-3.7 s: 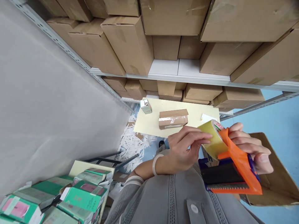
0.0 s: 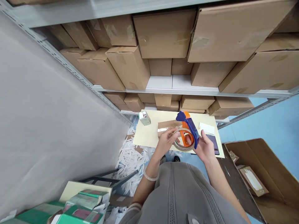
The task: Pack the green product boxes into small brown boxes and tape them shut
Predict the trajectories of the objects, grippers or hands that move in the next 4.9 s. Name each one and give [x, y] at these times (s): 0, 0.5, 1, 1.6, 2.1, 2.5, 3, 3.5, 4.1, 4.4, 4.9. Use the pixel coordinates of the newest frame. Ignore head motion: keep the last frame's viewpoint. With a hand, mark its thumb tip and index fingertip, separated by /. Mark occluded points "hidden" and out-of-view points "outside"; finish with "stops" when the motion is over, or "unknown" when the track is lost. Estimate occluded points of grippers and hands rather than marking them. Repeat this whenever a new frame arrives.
orange and blue tape dispenser: [188, 129] [183, 131] [186, 131] [192, 138] [186, 145] stops
thin pale yellow tape roll: [184, 139] [180, 139] [184, 140] [174, 137] [171, 138] [178, 134] [184, 133] [183, 129] [189, 125] stops
left hand: [179, 132]/[181, 131] [174, 131]/[177, 139] [177, 133]/[181, 139] [166, 132]/[170, 128] [175, 146]/[164, 124] [181, 148]/[176, 125] [177, 139]/[176, 137] [182, 139]/[185, 143] [188, 133]/[191, 140] [193, 134]/[194, 142] [198, 136]/[194, 143]
right hand: [201, 130]/[191, 132] [204, 134]/[190, 133] [191, 141]/[193, 140] [196, 145]/[195, 143] [192, 132]/[188, 130] [183, 142]/[181, 137] [181, 149]/[183, 146] [182, 144]/[184, 143] [186, 139]/[187, 135] [189, 138]/[190, 135] [189, 138]/[190, 136]

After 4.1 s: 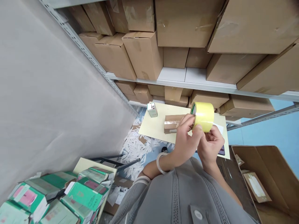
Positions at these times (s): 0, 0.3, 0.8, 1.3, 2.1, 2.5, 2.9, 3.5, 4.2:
thin pale yellow tape roll: [203, 116] [203, 116] [204, 116] [206, 117] [206, 115] [208, 117] [205, 117] [206, 125] [184, 120]
left hand: [201, 123]/[203, 131] [208, 125]/[206, 133] [213, 127]/[207, 134] [214, 131]/[210, 134] [204, 124]/[199, 108] [194, 123]/[190, 119] [188, 119]/[186, 121] [158, 123]/[157, 120] [179, 123]/[182, 122]
right hand: [197, 131]/[199, 127] [201, 129]/[202, 127] [201, 130]/[201, 129] [200, 132]/[200, 132] [200, 130]/[200, 128] [201, 131]/[194, 126] [197, 131]/[191, 127] [206, 127]/[206, 126] [186, 127]/[185, 124]

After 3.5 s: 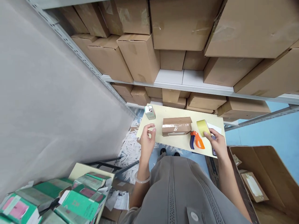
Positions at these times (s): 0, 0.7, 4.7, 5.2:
thin pale yellow tape roll: [204, 129] [181, 125] [200, 125] [200, 125]
left hand: [155, 129]/[155, 126] [176, 129]/[180, 127] [177, 133]/[180, 129] [185, 128]/[189, 124]
right hand: [204, 131]/[204, 130] [184, 133]/[183, 129] unknown

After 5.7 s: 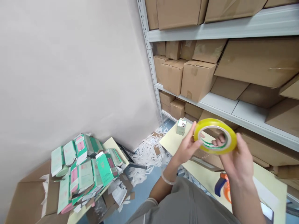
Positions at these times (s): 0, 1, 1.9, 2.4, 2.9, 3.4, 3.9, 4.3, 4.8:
thick bright yellow tape roll: [215, 136] [224, 140] [214, 145] [214, 145] [217, 142] [219, 142] [226, 145] [227, 145] [218, 144]
left hand: [205, 142]/[196, 123] [211, 144]/[207, 126] [203, 128]/[205, 134] [205, 132]/[206, 138] [165, 125]/[168, 123] [154, 137]/[150, 132] [153, 146]/[152, 132] [156, 136]/[157, 140] [175, 135]/[177, 128]
right hand: [238, 133]/[226, 135] [222, 150]/[233, 131] [208, 157]/[225, 131] [212, 154]/[225, 130] [223, 151]/[234, 131] [236, 148]/[235, 128] [246, 151]/[243, 132] [249, 150]/[240, 133] [235, 145]/[236, 133]

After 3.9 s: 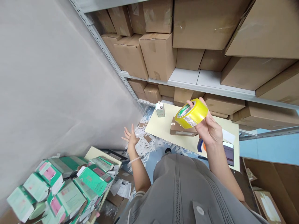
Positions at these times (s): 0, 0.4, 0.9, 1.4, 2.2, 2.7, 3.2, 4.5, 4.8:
thick bright yellow tape roll: [192, 114] [193, 114] [186, 115] [186, 114] [189, 114] [188, 115] [180, 112] [183, 111] [191, 113]
left hand: [137, 138]/[132, 126] [136, 128]/[138, 131] [149, 121]/[150, 114] [190, 124]/[187, 109] [191, 127]/[178, 106] [190, 128]/[177, 105] [180, 119]/[168, 101] [186, 121]/[166, 100] [196, 131]/[177, 103]
right hand: [205, 114]/[202, 98] [208, 112]/[200, 100] [198, 112]/[197, 101] [192, 118]/[197, 100] [195, 123]/[203, 100] [195, 123]/[194, 103] [187, 127]/[186, 113] [190, 126]/[188, 118] [197, 122]/[195, 122]

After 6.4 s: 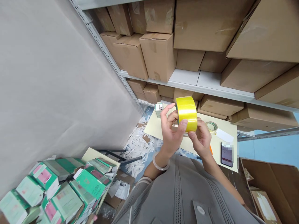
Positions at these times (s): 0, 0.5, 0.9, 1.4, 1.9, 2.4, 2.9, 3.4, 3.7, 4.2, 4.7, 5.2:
thick bright yellow tape roll: [186, 114] [194, 114] [197, 112] [193, 114] [193, 116] [192, 117] [191, 118] [195, 116] [191, 118] [189, 117] [192, 116] [202, 126]
left hand: [186, 120]/[173, 104] [196, 133]/[179, 109] [193, 134]/[182, 114] [197, 136]/[180, 108] [195, 136]/[183, 114] [192, 139]/[179, 120] [190, 134]/[180, 120] [192, 138]/[179, 124] [191, 133]/[178, 124] [199, 126]/[181, 130] [199, 127]/[185, 130] [198, 128]/[194, 120]
right hand: [188, 133]/[187, 127] [202, 125]/[198, 127] [203, 129]/[197, 126] [194, 135]/[191, 129] [193, 137]/[192, 128] [194, 140]/[191, 131] [187, 140]/[188, 131] [191, 140]/[192, 133] [188, 140]/[190, 134] [197, 136]/[195, 130] [202, 135]/[198, 127] [222, 115]/[209, 122]

